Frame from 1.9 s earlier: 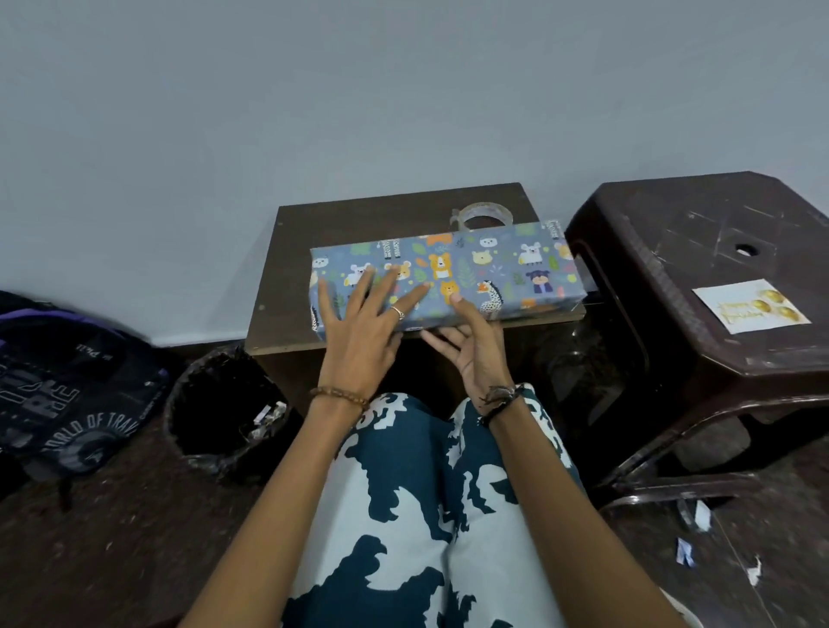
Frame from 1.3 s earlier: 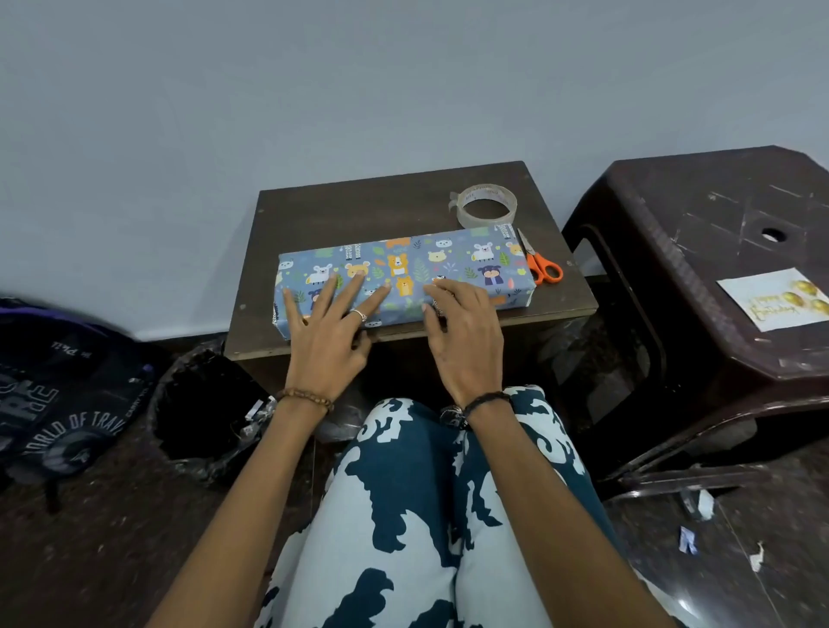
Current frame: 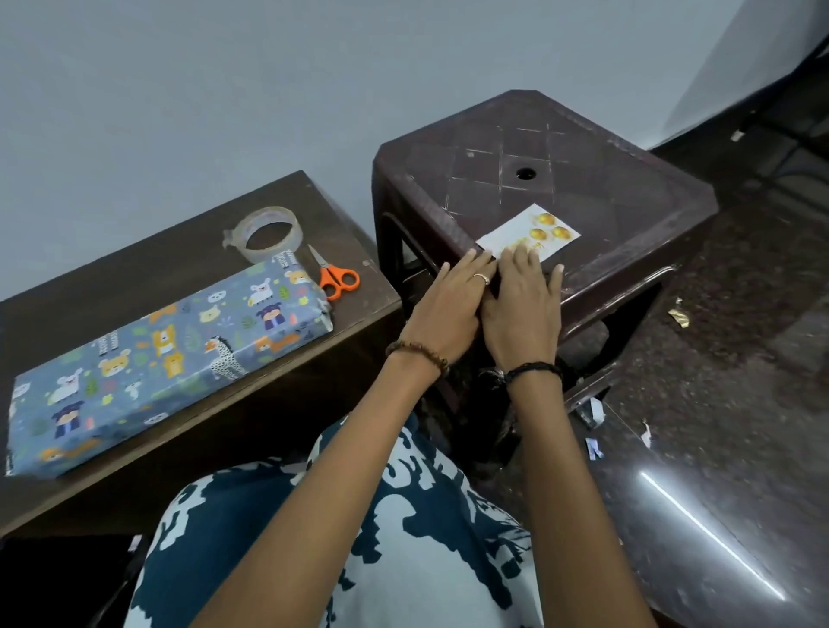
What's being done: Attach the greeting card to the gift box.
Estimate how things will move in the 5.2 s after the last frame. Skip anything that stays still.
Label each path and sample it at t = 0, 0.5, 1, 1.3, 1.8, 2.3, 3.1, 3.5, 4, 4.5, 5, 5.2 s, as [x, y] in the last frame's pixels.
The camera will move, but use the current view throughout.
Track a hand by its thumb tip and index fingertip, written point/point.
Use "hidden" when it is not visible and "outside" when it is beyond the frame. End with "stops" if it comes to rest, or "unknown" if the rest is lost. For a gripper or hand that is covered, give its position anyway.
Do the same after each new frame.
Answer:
white Happy Birthday card with gold balloons: [528, 237] [332, 263] [186, 342] [196, 351] [194, 352] [193, 350] [196, 349] [199, 348] [150, 326] [142, 319] stops
small piece of clear tape: hidden hidden hidden hidden hidden hidden hidden [147, 298] [150, 329] [139, 331] [136, 328] [144, 326]
left hand: [462, 293]/[495, 244] [311, 306]/[261, 258] [143, 366]/[141, 339] [144, 373]/[149, 374] [141, 371]/[158, 380] [139, 369]/[155, 374] [193, 354]/[163, 357] [191, 347]/[146, 348] [151, 338]/[127, 327] [142, 331]/[119, 320] [137, 323]/[103, 322] [144, 327]/[108, 323]
right hand: [499, 281]/[512, 240] [377, 282]/[381, 240] [237, 331]/[234, 313] [225, 282]/[222, 289] [221, 233]/[234, 211] [234, 228]/[231, 215] [196, 239]/[192, 247] [141, 291]/[137, 299] [154, 329]/[151, 321] [138, 325]/[143, 318] [140, 323]/[144, 317] [149, 322]/[152, 315]

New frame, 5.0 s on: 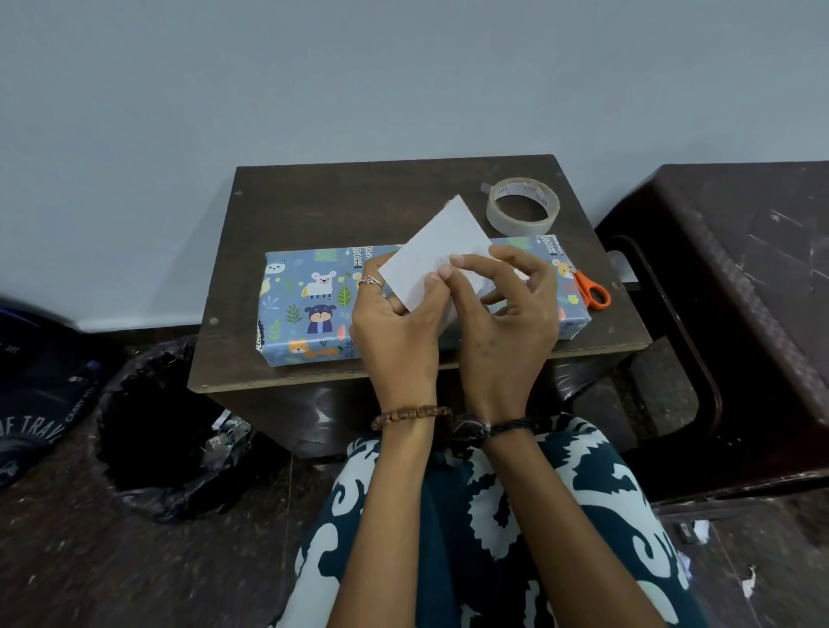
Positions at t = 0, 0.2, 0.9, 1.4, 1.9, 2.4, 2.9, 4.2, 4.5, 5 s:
white Happy Birthday card with gold balloons: [440, 258] [440, 260] [438, 264] [428, 252] [448, 251] [425, 265] [418, 272] [444, 276] stops
left hand: [442, 261]/[420, 248] [440, 267]/[421, 250] [430, 266]/[413, 253] [425, 263]/[414, 251] [402, 244]/[392, 234] [425, 270]/[383, 239] [414, 272]/[368, 243] [498, 180]/[471, 172] [498, 199]/[473, 200] [497, 210]/[488, 196]
right hand: [451, 264]/[456, 259] [452, 265]/[459, 260] [470, 264]/[468, 254] [441, 272]/[435, 263] [463, 257]/[462, 264] [444, 263]/[441, 286] [443, 268]/[464, 304] [559, 198]/[557, 189] [551, 200]/[551, 215] [558, 214]/[556, 207]

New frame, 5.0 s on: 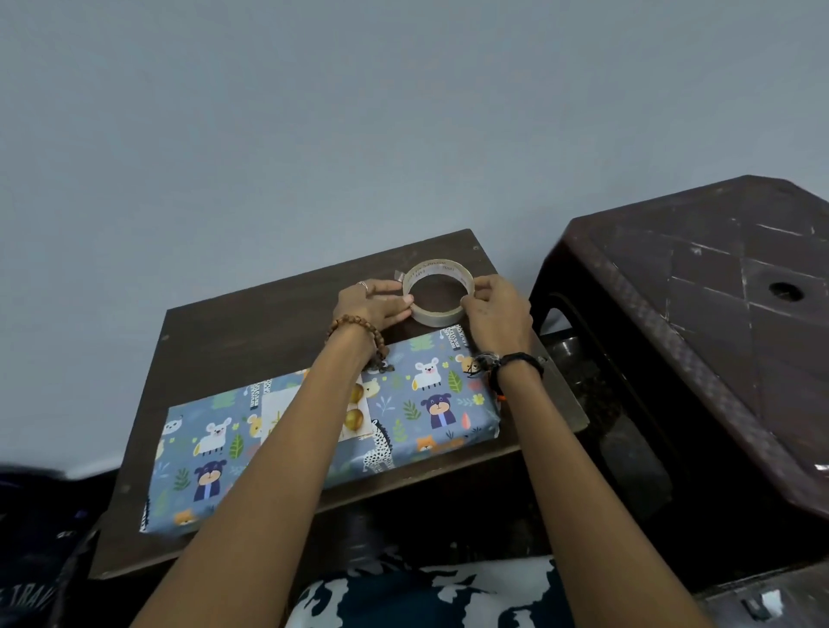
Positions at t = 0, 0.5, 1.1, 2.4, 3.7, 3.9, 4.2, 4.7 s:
small scrap of clear tape: hidden hidden hidden [360, 295] [345, 318] [346, 313] [345, 309] hidden
left hand: [411, 303]/[403, 289] [347, 286]/[364, 268] [352, 310]/[383, 274] [354, 292]/[354, 291] [298, 305]/[292, 291] [300, 304]/[293, 291] [300, 305]/[295, 290] [315, 305]/[318, 290]
right hand: [469, 295]/[469, 286] [469, 293]/[470, 285] [460, 293]/[468, 282] [362, 292]/[361, 282] [352, 311]/[354, 288] [363, 307]/[361, 287] [348, 306]/[356, 281] [396, 316]/[405, 292]

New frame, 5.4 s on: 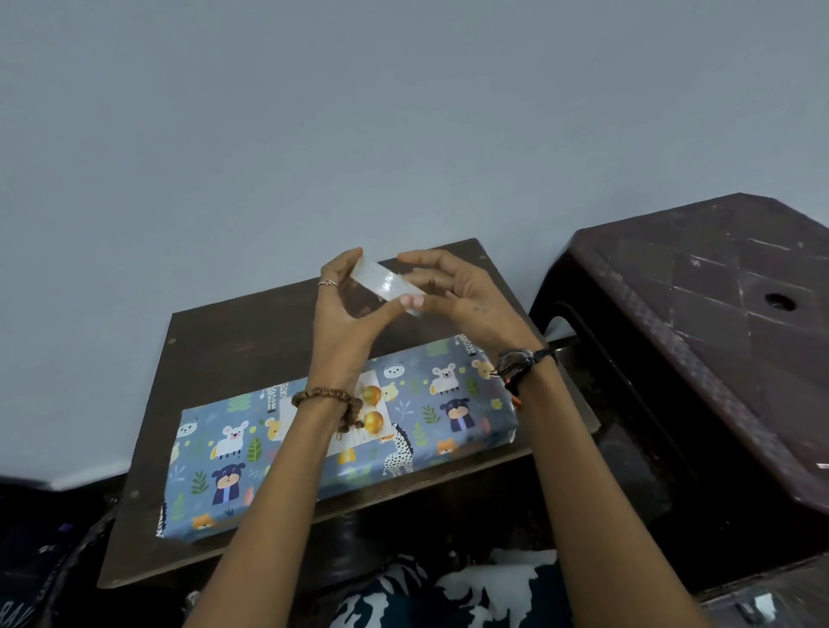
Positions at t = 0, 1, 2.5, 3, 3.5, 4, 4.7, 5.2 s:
gift box wrapped in blue animal-print paper: [339, 435] [339, 435] [339, 435] [339, 435] [336, 408] [352, 330] [331, 294] [353, 285]
roll of clear tape: [387, 285] [644, 251] [634, 252] stops
orange-handled scissors: [524, 375] [524, 375] [695, 310] stops
left hand: [417, 296]/[369, 252] [631, 275]/[594, 210] [653, 290]/[669, 271] [397, 408]/[381, 368] [317, 459]/[252, 433] [290, 388]/[194, 414] [292, 301]/[249, 321] [352, 395]/[296, 363]
right hand: [408, 302]/[403, 265] [660, 285]/[725, 218] [726, 323]/[719, 316] [519, 345]/[522, 350] [441, 376]/[470, 378] [465, 316]/[507, 316] [428, 270]/[438, 272] [468, 318]/[475, 284]

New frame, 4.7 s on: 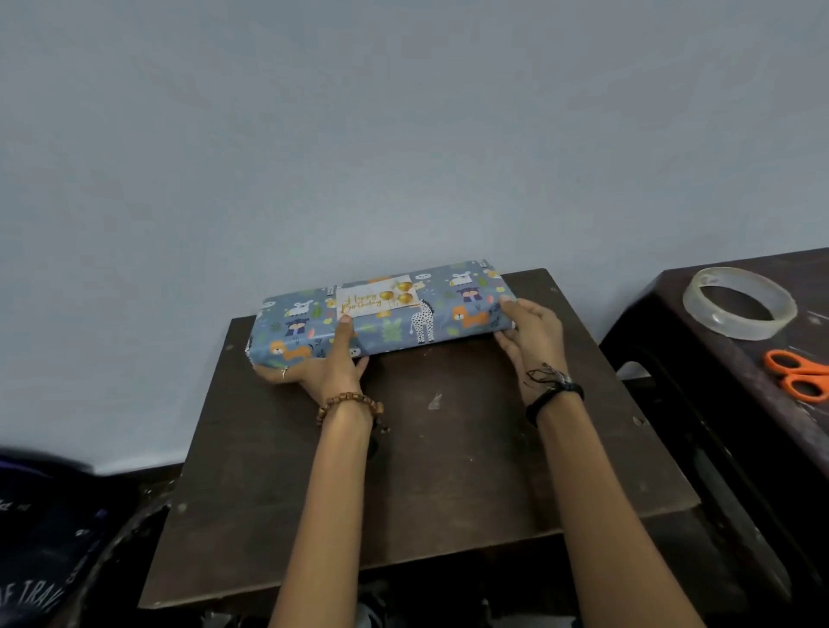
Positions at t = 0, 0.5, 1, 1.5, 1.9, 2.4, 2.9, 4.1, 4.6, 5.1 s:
gift box wrapped in blue animal-print paper: [382, 312] [403, 304] stops
small scrap of clear tape: [435, 401] [435, 401] [435, 401] [407, 440] [373, 484] [385, 462] [295, 476] hidden hidden hidden
left hand: [354, 320]/[307, 336] [411, 430]/[353, 387] [441, 482]/[384, 429] [395, 437]/[397, 420] [365, 472]/[369, 477] [312, 481]/[335, 464] [251, 472]/[273, 456] outside [138, 523]/[122, 517] [371, 385]/[337, 352]
right hand: [497, 300]/[505, 302] [541, 358]/[549, 321] [404, 430]/[445, 369] [411, 438]/[408, 420] [362, 513]/[367, 491] [383, 465]/[369, 461] [286, 478]/[282, 475] [123, 565]/[125, 570] [116, 520]/[94, 541] [423, 389]/[422, 378]

